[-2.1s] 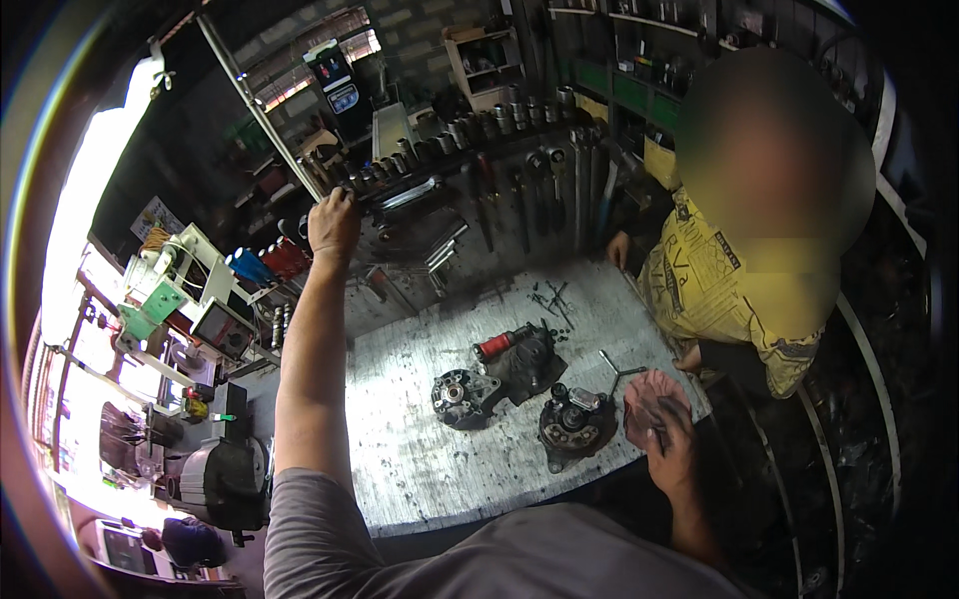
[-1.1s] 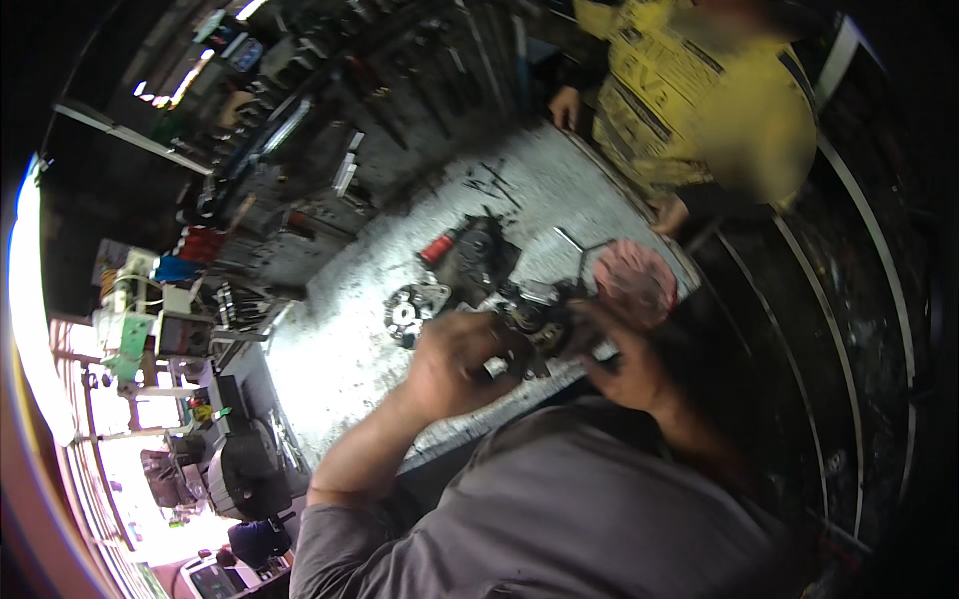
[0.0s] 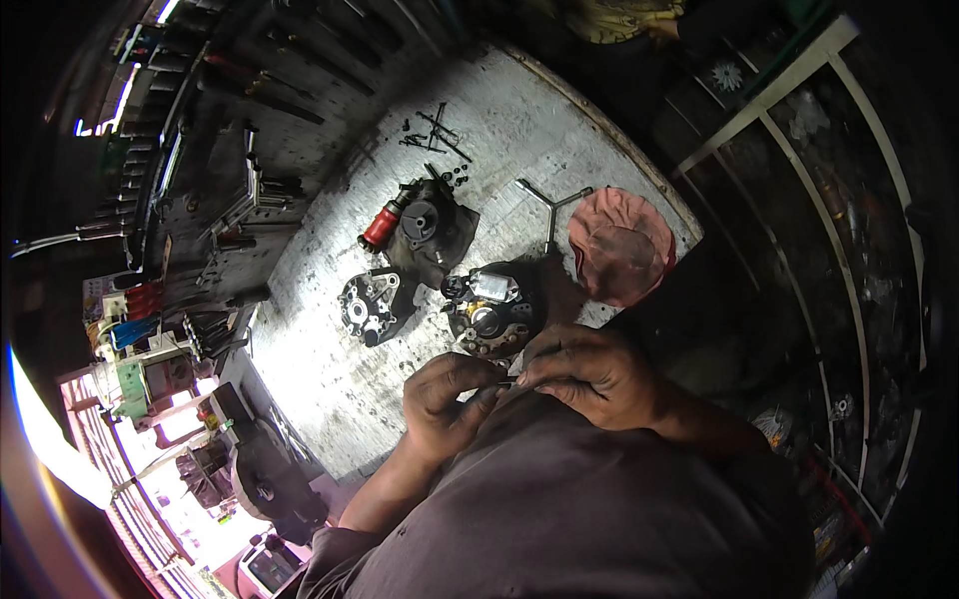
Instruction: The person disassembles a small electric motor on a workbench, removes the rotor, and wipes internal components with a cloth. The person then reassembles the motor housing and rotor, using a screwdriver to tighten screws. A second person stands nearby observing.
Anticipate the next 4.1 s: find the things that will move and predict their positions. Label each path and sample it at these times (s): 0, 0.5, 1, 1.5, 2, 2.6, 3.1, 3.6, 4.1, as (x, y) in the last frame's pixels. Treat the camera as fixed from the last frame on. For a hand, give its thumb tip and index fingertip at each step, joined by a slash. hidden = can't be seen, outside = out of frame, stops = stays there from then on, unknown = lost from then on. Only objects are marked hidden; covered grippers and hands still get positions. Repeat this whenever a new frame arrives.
copper-wound stator with rectifier: (490, 311) (499, 323) (506, 329) (510, 328) (513, 323) (514, 317) (521, 320) (529, 320) (520, 322)
rotor in dark housing: (491, 322) (499, 333) (509, 338) (513, 338) (516, 333) (520, 327) (526, 329) (534, 328) (526, 329)
thin metal pick tool: (527, 382) (535, 316) (533, 322) (529, 321) (534, 319) (542, 315) (537, 314) (533, 311) hidden
left hand: (498, 389)/(488, 372) (516, 374)/(457, 275) (514, 370)/(478, 283) (513, 373)/(481, 278) (513, 374)/(477, 273) (512, 365)/(486, 273) stops
right hand: (538, 388)/(523, 377) (539, 328)/(535, 311) (539, 337)/(534, 319) (538, 339)/(533, 324) (543, 330)/(536, 317) (540, 332)/(537, 316) (541, 324)/(533, 308) (544, 325)/(531, 308) (536, 334)/(518, 312)

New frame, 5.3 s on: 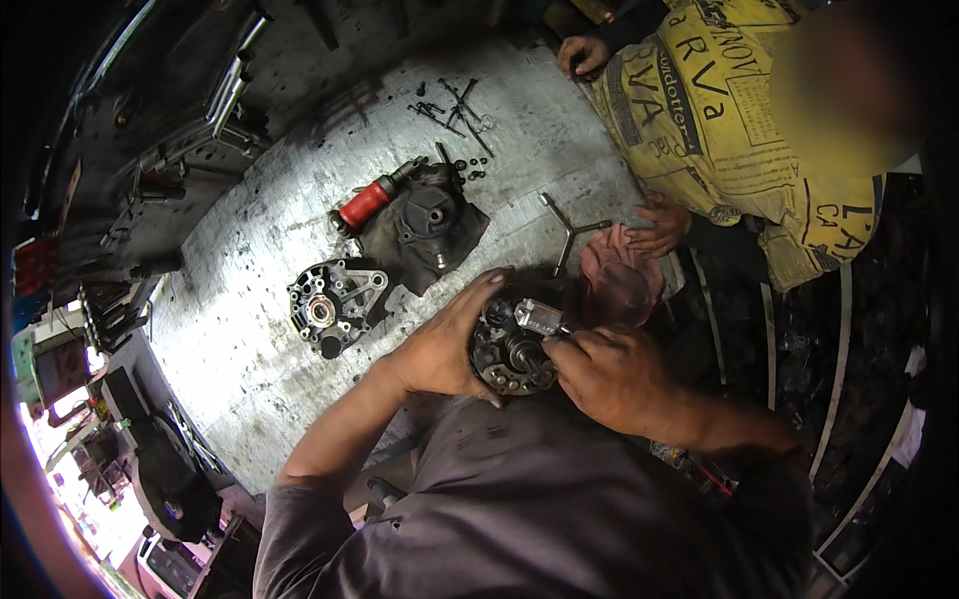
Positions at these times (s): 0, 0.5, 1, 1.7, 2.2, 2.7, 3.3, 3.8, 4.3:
copper-wound stator with rectifier: (515, 344) (515, 339) (515, 342) (517, 337) (518, 333) (512, 334) (516, 334) (388, 388) (372, 458)
left hand: (498, 389)/(500, 283) (498, 382)/(493, 284) (500, 386)/(494, 287) (496, 386)/(486, 280) (500, 384)/(471, 266) (502, 380)/(486, 278) (505, 391)/(483, 274) (417, 509)/(373, 330) (358, 532)/(375, 413)
right hand: (560, 364)/(559, 352) (559, 359)/(551, 338) (554, 359)/(538, 335) (523, 377)/(552, 290) (535, 382)/(563, 285) (515, 371)/(543, 288) (523, 381)/(559, 273) (511, 465)/(524, 324) (476, 470)/(429, 405)

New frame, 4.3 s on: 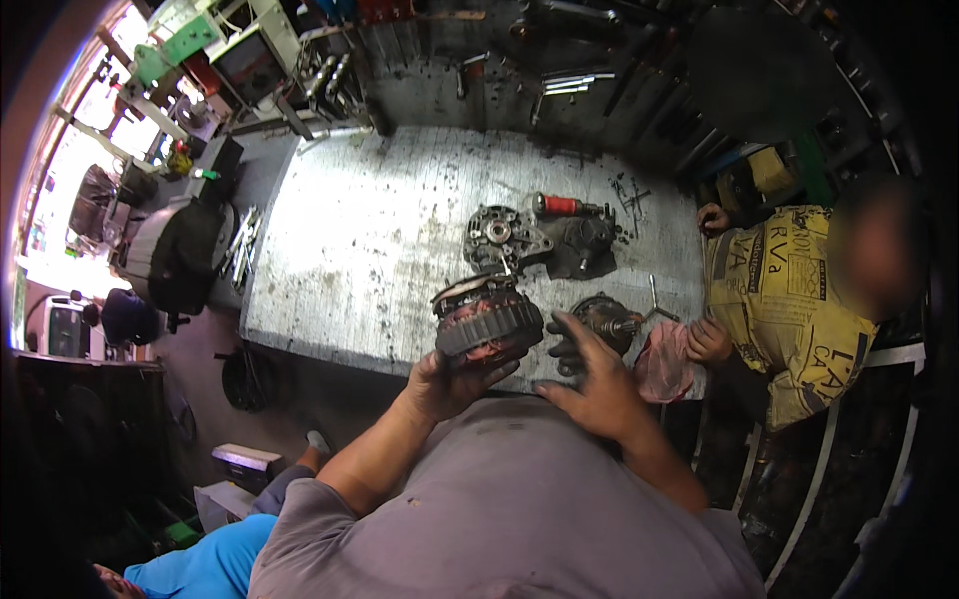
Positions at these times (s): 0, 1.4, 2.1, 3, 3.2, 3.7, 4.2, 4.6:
copper-wound stator with rectifier: (487, 320) (511, 316) (514, 315) (537, 319) (548, 342) (555, 382) (501, 373) (469, 365)
left hand: (432, 359)/(496, 308) (448, 314)/(510, 366) (462, 317)/(509, 373) (336, 453)/(359, 448) (405, 512)/(414, 506) (519, 470)/(482, 428) (486, 436)/(523, 370) (445, 428)/(473, 352)
right hand: (541, 390)/(560, 309) (542, 333)/(550, 319) (547, 328)/(549, 318) (576, 331)/(570, 339) (580, 350)/(573, 359) (587, 401)/(568, 398) (512, 415)/(495, 389) (496, 390)/(514, 324)

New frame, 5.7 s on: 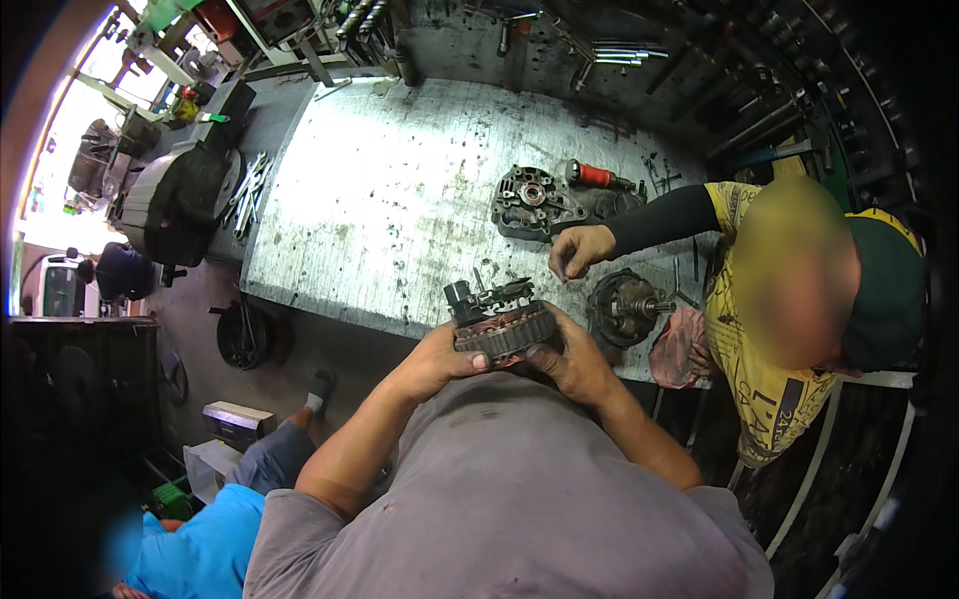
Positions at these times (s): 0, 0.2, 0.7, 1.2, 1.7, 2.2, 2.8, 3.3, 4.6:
left hand: (487, 367)/(504, 326) (488, 379)/(511, 327) (493, 356)/(511, 335) (473, 327)/(503, 345) (479, 348)/(503, 343) (484, 350)/(494, 366) (479, 340)/(497, 366) (484, 342)/(504, 370) (489, 353)/(505, 369)
right hand: (520, 359)/(531, 303) (523, 372)/(542, 303) (535, 351)/(527, 320) (523, 350)/(529, 331) (516, 362)/(530, 329) (535, 320)/(551, 338) (533, 322)/(553, 346) (541, 324)/(556, 349) (541, 329)/(563, 350)

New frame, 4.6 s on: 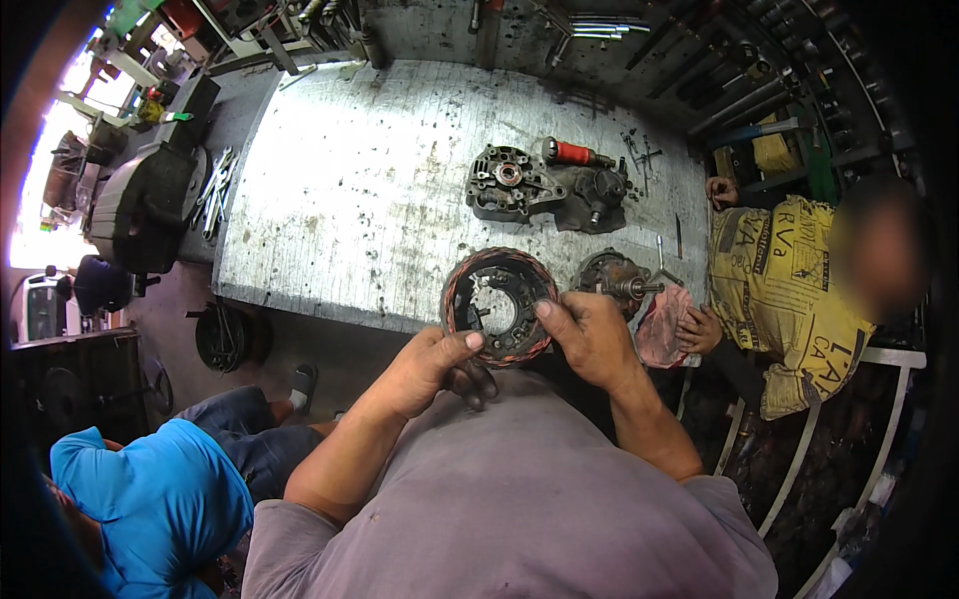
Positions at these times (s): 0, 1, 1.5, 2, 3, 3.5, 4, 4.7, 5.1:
copper-wound stator with rectifier: (499, 305) (503, 312) (505, 310) (505, 314) (498, 292) (507, 286) (509, 290) (480, 314) (479, 314)
left hand: (479, 334)/(496, 355) (487, 355)/(497, 352) (490, 356)/(496, 347) (490, 357)/(496, 347) (446, 318)/(435, 299) (474, 330)/(464, 295) (479, 331)/(452, 274) (435, 305)/(467, 258) (428, 300)/(471, 258)
right hand: (534, 306)/(559, 330) (537, 316)/(562, 332) (540, 314)/(563, 331) (539, 316)/(561, 333) (505, 340)/(530, 281) (510, 331)/(539, 280) (510, 334)/(537, 280) (533, 317)/(529, 279) (537, 319)/(529, 283)

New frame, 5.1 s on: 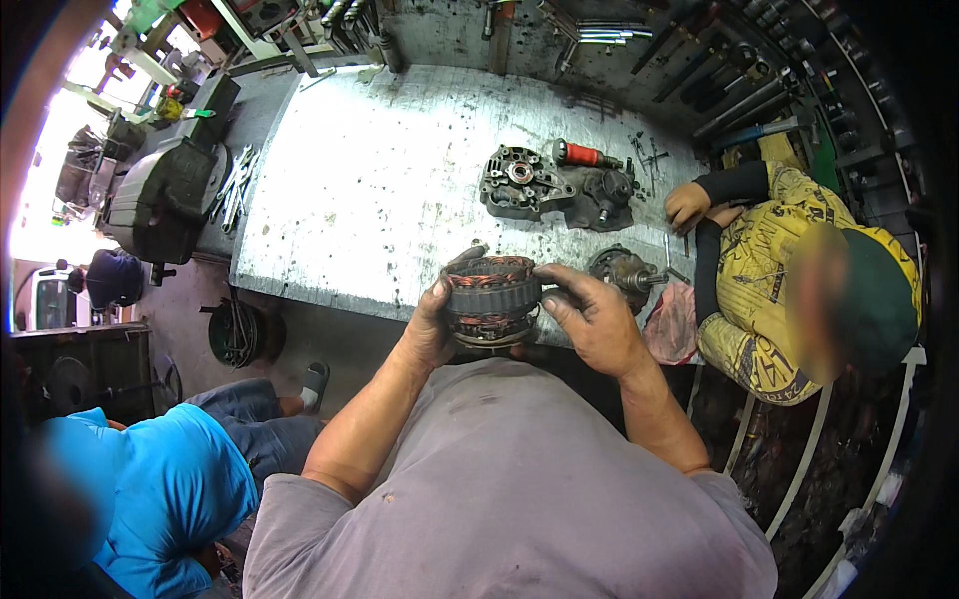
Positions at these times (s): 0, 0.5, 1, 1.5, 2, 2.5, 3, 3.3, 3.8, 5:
copper-wound stator with rectifier: (491, 299) (482, 306) (464, 304) (467, 299) (472, 296) (502, 303) (502, 313) (493, 311) (494, 310) (524, 263)
left hand: (442, 281)/(484, 249) (421, 285)/(481, 257) (394, 280)/(462, 262) (397, 281)/(464, 257) (405, 277)/(475, 257) (460, 316)/(486, 254) (487, 363)/(478, 250) (474, 319)/(480, 265) (472, 267)/(476, 300) (301, 249)/(291, 233)
right hand: (548, 304)/(539, 270) (542, 309)/(533, 276) (535, 311)/(524, 282) (535, 310)/(523, 281) (537, 298)/(531, 269) (510, 347)/(543, 260) (521, 379)/(545, 264) (513, 345)/(536, 268) (524, 278)/(523, 284) (513, 407)/(519, 397)

